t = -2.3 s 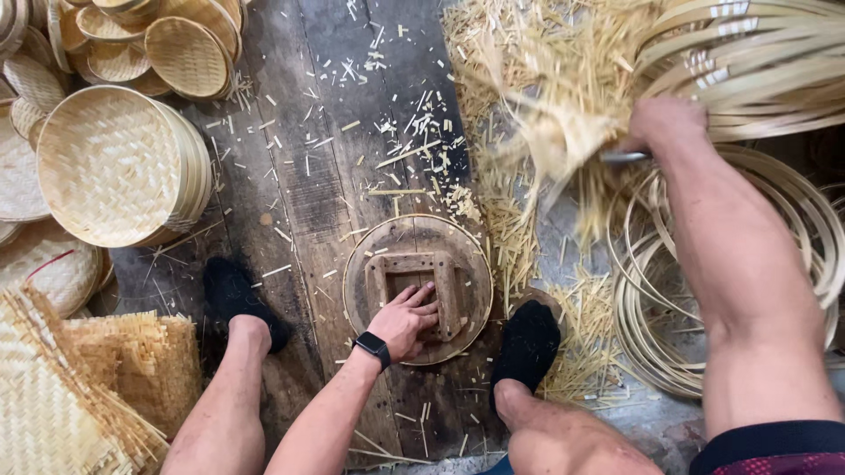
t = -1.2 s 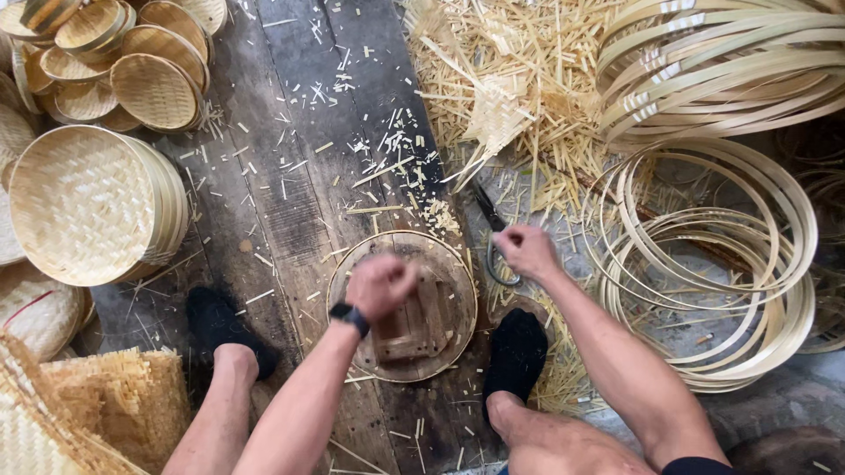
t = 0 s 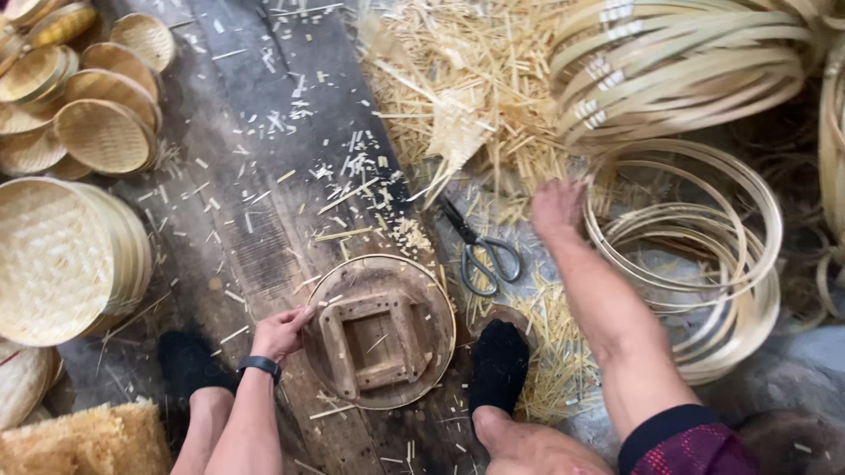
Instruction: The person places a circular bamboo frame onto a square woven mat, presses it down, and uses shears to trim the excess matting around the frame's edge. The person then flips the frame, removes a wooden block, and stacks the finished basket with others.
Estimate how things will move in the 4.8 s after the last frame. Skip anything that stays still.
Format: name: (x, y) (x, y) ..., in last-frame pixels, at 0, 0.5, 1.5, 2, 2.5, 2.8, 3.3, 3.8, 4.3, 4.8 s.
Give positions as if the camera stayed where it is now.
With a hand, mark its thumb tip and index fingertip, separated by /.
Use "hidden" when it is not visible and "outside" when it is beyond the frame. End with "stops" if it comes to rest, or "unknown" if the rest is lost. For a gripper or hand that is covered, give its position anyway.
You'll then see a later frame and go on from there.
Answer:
round wooden block with square handle: (380, 331) (380, 331) (380, 331) (380, 331) (387, 315) (345, 330) (460, 356) (463, 363) (340, 349) (365, 337)
round woven bamboo basket: (380, 332) (383, 326) (392, 334) (383, 309) (391, 311) (359, 320) (331, 302) (307, 305) (80, 257) (5, 309)
brown wooden stick: (631, 224) (500, 227) hidden hidden hidden hidden hidden hidden hidden hidden
left hand: (308, 310)/(310, 311) (315, 313)/(311, 322) (395, 404)/(388, 401) (394, 379)/(388, 377) (372, 371)/(362, 367) (341, 367)/(327, 368) (261, 339)/(267, 329) (397, 277)/(367, 262) (164, 339)/(173, 319) (104, 353)/(102, 327)
right hand: (542, 202)/(546, 190) (464, 53)/(473, 68) (596, 407)/(595, 387) (459, 317)/(465, 306) (456, 312)/(467, 294) (368, 323)/(374, 298) (511, 317)/(476, 308) (538, 324)/(498, 312) (437, 318)/(414, 307) (470, 341)/(456, 349)

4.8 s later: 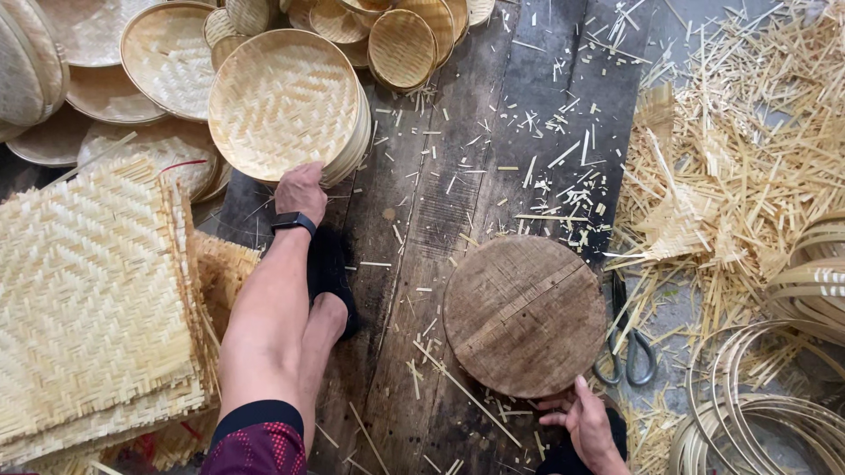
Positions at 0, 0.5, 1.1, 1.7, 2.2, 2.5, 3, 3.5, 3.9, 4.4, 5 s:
round wooden block with square handle: (524, 315) (531, 315) (525, 311) (505, 297) (505, 297) (505, 297) (505, 297) hidden hidden hidden hidden
square woven bamboo mat: (90, 301) (90, 301) (84, 315) (216, 233) (531, 305) (527, 301) (584, 328) (528, 298) stops
circular bamboo hoop: hidden hidden hidden hidden hidden hidden hidden hidden hidden outside (615, 354)
left hand: (311, 183)/(323, 163) (282, 182)/(229, 132) (184, 268)/(183, 290) (283, 281)/(286, 278) (470, 314)/(456, 294) (440, 282)/(428, 276) (543, 384)/(546, 385) (444, 282)/(434, 269) (507, 342)/(501, 284) (507, 340)/(503, 288) (510, 265)/(520, 276)
right hand: (581, 379)/(554, 375) (570, 369)/(544, 378) (558, 371)/(532, 385) (597, 363)/(565, 368) (588, 333)/(589, 328) (576, 333)/(613, 309) (514, 347)/(527, 308) (514, 345)/(524, 304) (603, 336)/(617, 316) (719, 431)/(741, 420) outside/(688, 462)

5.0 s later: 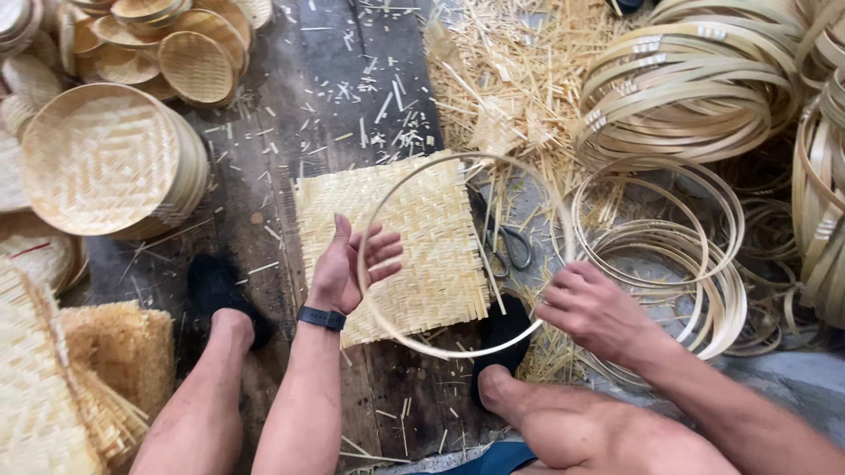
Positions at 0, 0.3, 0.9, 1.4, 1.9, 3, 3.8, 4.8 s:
circular bamboo hoop: (465, 255) (418, 246) (438, 281) (439, 264) (382, 207) (391, 248) (393, 248) (397, 232)
left hand: (350, 224)/(374, 231) (313, 235)/(336, 242) (335, 232)/(354, 253) (333, 233)/(354, 252) (275, 246)/(299, 245) (324, 272)/(309, 264) (329, 270)/(318, 264) (374, 178)/(376, 169)
right hand: (560, 315)/(546, 308) (506, 227)/(509, 166) (391, 201)/(439, 209) (452, 163)/(484, 196) (483, 178)/(474, 154) (459, 230)/(465, 222) (460, 230)/(466, 223) (372, 321)/(360, 275)

